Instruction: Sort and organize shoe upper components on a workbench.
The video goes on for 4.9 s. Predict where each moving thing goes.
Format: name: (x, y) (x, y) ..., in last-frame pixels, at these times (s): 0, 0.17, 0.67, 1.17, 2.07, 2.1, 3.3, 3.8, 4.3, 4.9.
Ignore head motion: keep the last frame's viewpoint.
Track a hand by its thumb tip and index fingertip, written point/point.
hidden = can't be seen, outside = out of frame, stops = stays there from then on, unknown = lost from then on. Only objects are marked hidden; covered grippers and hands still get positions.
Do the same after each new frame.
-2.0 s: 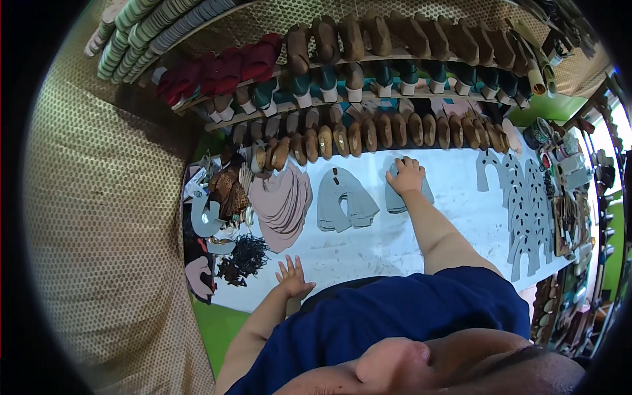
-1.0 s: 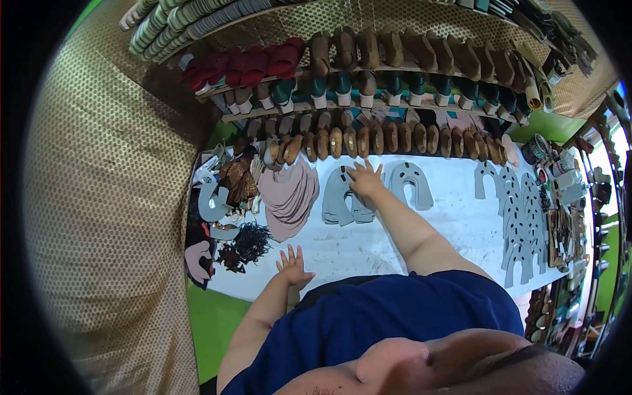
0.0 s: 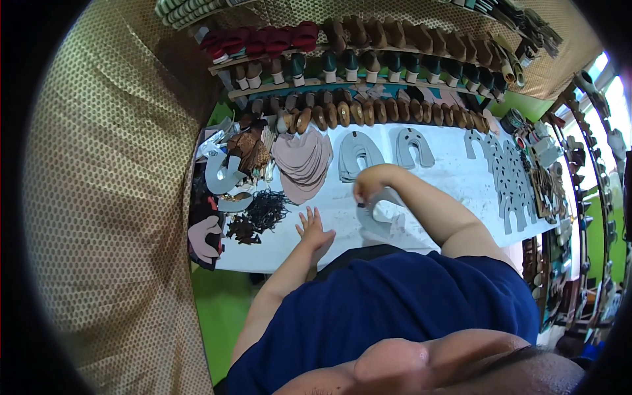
grey U-shaped shoe upper: (369, 215) (332, 222) (330, 219) (333, 215) (323, 219) (323, 219) (323, 219) (323, 219) (328, 220) (336, 221)
left hand: (334, 235)/(314, 209) (315, 234)/(299, 214) (262, 248)/(240, 235) (270, 250)/(254, 228) (269, 248)/(254, 228) (270, 248)/(254, 228) (258, 250)/(240, 235) (310, 240)/(304, 224) (324, 225)/(318, 221) (329, 216)/(327, 216)
right hand: (365, 203)/(359, 202) (328, 215)/(322, 213) (346, 221)/(338, 206) (323, 217)/(321, 199) (274, 231)/(274, 228) (277, 229)/(277, 227) (333, 211)/(328, 204) (341, 220)/(331, 213) stops

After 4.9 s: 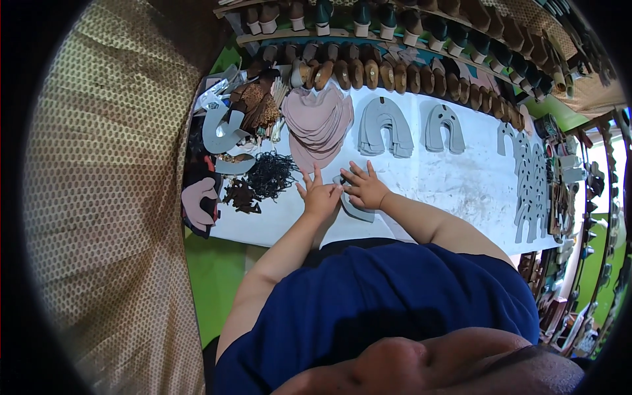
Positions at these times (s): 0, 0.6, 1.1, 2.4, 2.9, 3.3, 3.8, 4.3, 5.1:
small black strip: (342, 180) hidden hidden (334, 191) (339, 184) stops
left hand: (340, 190)/(337, 189) (336, 193)/(335, 188) (335, 190)/(333, 189) (331, 194)/(330, 195) (327, 194)/(326, 190) (343, 209)/(339, 186) (321, 214)/(313, 187) (274, 220)/(252, 200) (275, 220)/(257, 199)

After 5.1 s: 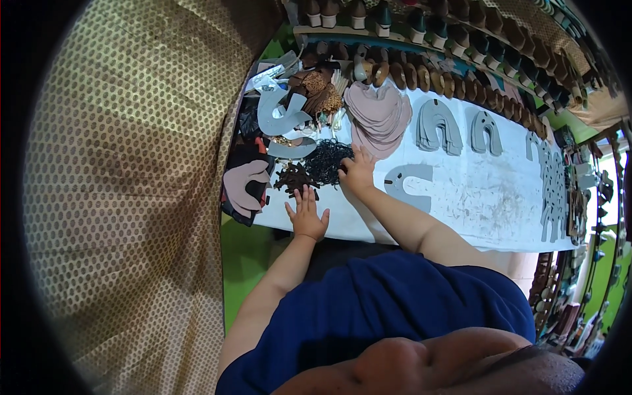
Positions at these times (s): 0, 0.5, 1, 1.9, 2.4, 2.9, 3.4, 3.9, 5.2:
small black strip: hidden (342, 167) (354, 172) (403, 188) (403, 192) (404, 192) (403, 191) (403, 190) (408, 203)
right hand: (341, 173)/(344, 168) (340, 172)/(341, 167) (345, 174)/(348, 170) (401, 191)/(400, 185) (401, 199)/(397, 194) (398, 207)/(397, 195) (399, 210)/(396, 194) unknown

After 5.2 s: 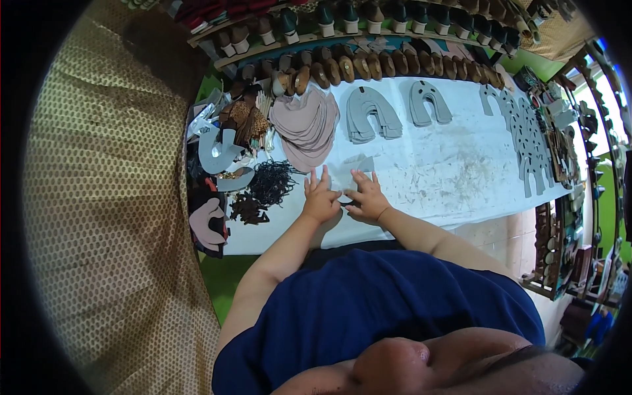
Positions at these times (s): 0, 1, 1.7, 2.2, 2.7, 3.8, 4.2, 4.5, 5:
left hand: (338, 201)/(341, 195) (336, 191)/(335, 192) (336, 192)/(335, 188) (332, 188)/(322, 172) (340, 205)/(337, 179) (292, 236)/(258, 218) (309, 234)/(271, 219) (330, 225)/(290, 213) (325, 226)/(291, 214)
right hand: (349, 206)/(349, 195) (349, 208)/(349, 198) (351, 207)/(347, 192) (352, 202)/(352, 174) (350, 200)/(350, 176) (394, 189)/(385, 174) (415, 181)/(407, 166) (408, 177)/(405, 168) (356, 200)/(338, 178)

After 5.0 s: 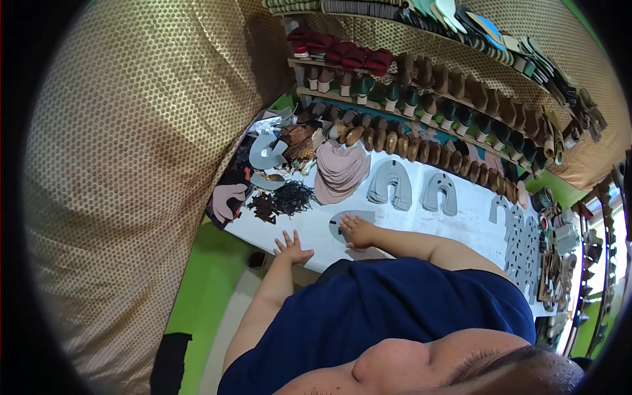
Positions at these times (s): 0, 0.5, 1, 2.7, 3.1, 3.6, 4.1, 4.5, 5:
grey U-shaped shoe upper: (339, 226) (339, 226) (339, 226) (339, 226) (346, 233) (409, 184) (446, 186) (442, 183) (440, 183)
right hand: (349, 246)/(343, 222) (344, 243)/(343, 220) (340, 253)/(338, 229) (341, 241)/(336, 219) (341, 227)/(335, 225) (410, 190)/(408, 188) (446, 191)/(445, 189) (441, 178)/(442, 177) (427, 187)/(436, 175)

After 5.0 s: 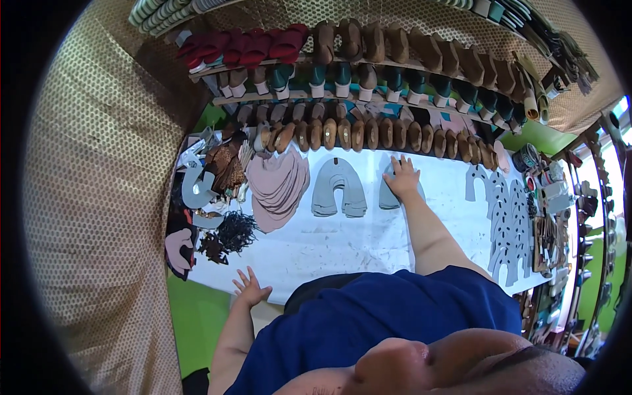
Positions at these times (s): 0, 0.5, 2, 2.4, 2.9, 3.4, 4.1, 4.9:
grey U-shaped shoe upper: (337, 172) (337, 172) (289, 244) (292, 238) (292, 237) (293, 238) (296, 237) (301, 235)
right hand: (385, 175)/(394, 157) (343, 167)/(347, 155) (297, 249)/(287, 242) (310, 231)/(297, 213) (312, 226)/(307, 216) (313, 255)/(303, 234) (320, 266)/(304, 251) (317, 263)/(309, 248)

